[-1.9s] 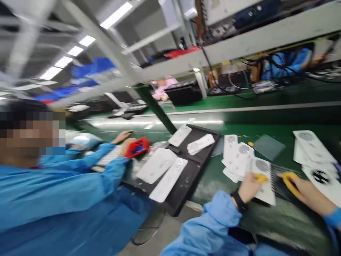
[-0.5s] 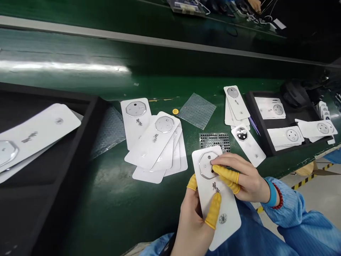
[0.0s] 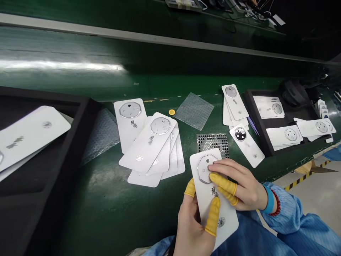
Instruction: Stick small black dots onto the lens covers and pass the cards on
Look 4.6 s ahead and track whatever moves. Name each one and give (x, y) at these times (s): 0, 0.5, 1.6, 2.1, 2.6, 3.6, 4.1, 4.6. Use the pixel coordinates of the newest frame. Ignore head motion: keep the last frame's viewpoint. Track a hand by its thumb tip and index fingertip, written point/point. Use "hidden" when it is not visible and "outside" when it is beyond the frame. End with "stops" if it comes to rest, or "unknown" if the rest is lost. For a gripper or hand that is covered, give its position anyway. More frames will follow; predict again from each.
white phone back cover card: (214, 197) (179, 188) (207, 183) (188, 189) (211, 199) (217, 209) (216, 210) (214, 215)
clear sheet of black dots: (213, 144) (215, 146) (208, 162) (216, 157) (213, 154) stops
left hand: (222, 196)/(206, 173) (181, 179)/(180, 172) (207, 166)/(212, 170) (185, 180)/(150, 160) (211, 193)/(196, 167) (220, 199)/(212, 174) (220, 198)/(211, 171) (219, 192)/(216, 173)
right hand: (222, 190)/(208, 180) (219, 161)/(212, 154) (214, 172)/(210, 176) (218, 156)/(215, 156) (212, 177)/(205, 179) (217, 182)/(208, 180) (216, 180)/(209, 179) (214, 185)/(210, 168)

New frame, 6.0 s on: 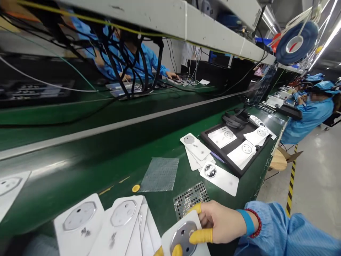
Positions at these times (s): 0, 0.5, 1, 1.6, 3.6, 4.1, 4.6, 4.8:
white phone back cover card: (186, 245) (207, 164) (213, 152) (222, 137) stops
clear sheet of black dots: (191, 200) (191, 200) (191, 200) (185, 225) (191, 213) (188, 216) (182, 219) (182, 219)
white phone back cover card: (8, 196) (8, 196) (8, 196) (8, 196) (8, 196) (64, 206) (120, 216) (179, 236)
right hand: outside/(182, 225) (210, 155)/(209, 155) unknown

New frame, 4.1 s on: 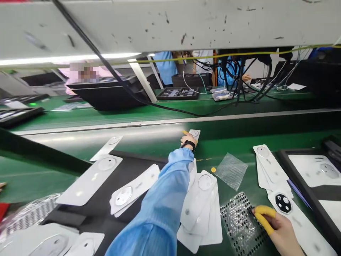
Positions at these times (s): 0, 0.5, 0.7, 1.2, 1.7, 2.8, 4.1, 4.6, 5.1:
clear sheet of black dots: (243, 226) (249, 228) (249, 228) (249, 228) (249, 228) (249, 228) (240, 222) (238, 233) (237, 236)
white phone back cover card: (202, 171) (229, 192) (261, 251) outside outside outside hidden outside outside
right hand: (255, 220)/(253, 214) (268, 216)/(264, 214) (261, 230)/(258, 231) (265, 249)/(263, 246) outside/(271, 224) outside/(264, 223) (251, 234)/(244, 221) (258, 255)/(251, 244) (253, 250)/(247, 251)

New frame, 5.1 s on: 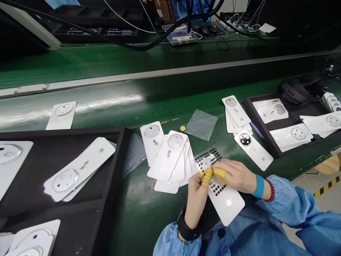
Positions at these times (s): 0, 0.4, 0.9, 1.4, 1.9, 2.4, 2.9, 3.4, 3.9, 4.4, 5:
clear sheet of black dots: (211, 171) (223, 162) (220, 155) (220, 155) (220, 155) (220, 155) (220, 155) (220, 155) (220, 155) (220, 155) (220, 165)
white phone back cover card: (220, 191) (204, 187) (219, 189) (221, 189) (224, 193) (223, 195) (223, 200) (222, 196) (224, 186) (273, 110) (275, 110)
left hand: (215, 171)/(216, 174) (201, 180)/(173, 165) (219, 192)/(216, 183) (221, 195)/(222, 198) (223, 198)/(224, 204) (223, 204)/(221, 206) (224, 197)/(223, 201) (219, 187)/(220, 194) unknown
right hand: (219, 175)/(216, 177) (233, 160)/(229, 159) (218, 177)/(216, 179) (222, 180)/(226, 156) (225, 186)/(223, 158) (222, 185)/(224, 162) (221, 183)/(219, 163) (223, 181)/(214, 163) (217, 179)/(212, 153) (287, 98)/(288, 96) (226, 173)/(220, 168)

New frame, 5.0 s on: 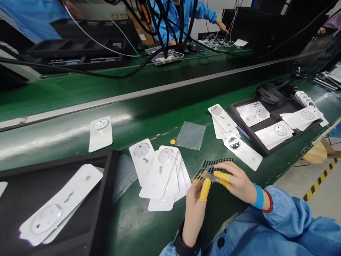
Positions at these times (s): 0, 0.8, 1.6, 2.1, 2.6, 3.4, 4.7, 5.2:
clear sheet of black dots: (214, 171) (209, 183) (213, 179) (220, 182) (219, 179) hidden hidden hidden
white phone back cover card: (101, 134) (101, 134) (101, 134) (131, 135) (164, 137) (223, 169) (212, 170) (210, 172)
left hand: (210, 181)/(210, 181) (206, 184)/(207, 177) (203, 180)/(195, 171) unknown
right hand: (219, 179)/(213, 175) (210, 180)/(211, 184) (219, 178)/(213, 178) (223, 165)/(219, 162) (228, 159)/(224, 158) (223, 175)/(224, 173) (221, 186)/(229, 159) (218, 186)/(231, 161)

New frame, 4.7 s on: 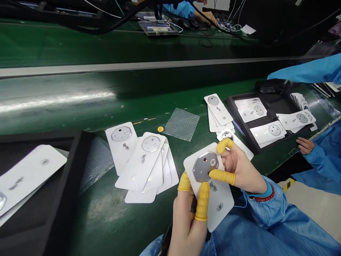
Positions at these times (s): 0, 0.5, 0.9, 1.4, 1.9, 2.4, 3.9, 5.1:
clear sheet of black dots: hidden hidden hidden hidden hidden (208, 164) (199, 149) (191, 150)
white phone back cover card: (210, 186) (207, 186) (209, 199) (206, 189) (195, 193) (164, 189) (186, 182) (182, 224)
left hand: (206, 188)/(198, 163) (206, 190)/(203, 173) (207, 178)/(198, 167) (208, 176)/(195, 164) (197, 183)/(186, 174) (171, 179)/(170, 176) (185, 167)/(183, 164) (191, 200)/(201, 198)
right hand: (212, 188)/(223, 156) (208, 188)/(225, 159) (212, 183)/(218, 162) (208, 173)/(212, 157) (201, 181)/(200, 165) (219, 168)/(213, 162) (210, 155)/(202, 155) (193, 186)/(200, 167)

